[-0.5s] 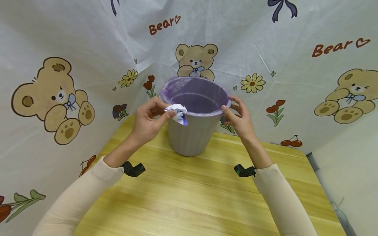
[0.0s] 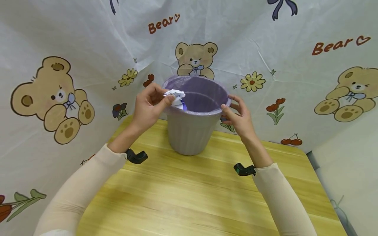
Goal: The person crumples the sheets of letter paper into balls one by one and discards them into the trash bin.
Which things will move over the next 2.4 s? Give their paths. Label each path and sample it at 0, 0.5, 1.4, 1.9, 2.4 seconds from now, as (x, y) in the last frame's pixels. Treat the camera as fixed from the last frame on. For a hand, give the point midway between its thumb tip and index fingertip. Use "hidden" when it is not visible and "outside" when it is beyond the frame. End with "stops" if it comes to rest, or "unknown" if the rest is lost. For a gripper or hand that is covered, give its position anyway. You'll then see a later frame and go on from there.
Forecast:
crumpled white and blue paper ball: (176, 98) (178, 81) (191, 81) hidden hidden
left hand: (172, 97) (175, 78) (190, 76) (193, 79) unknown

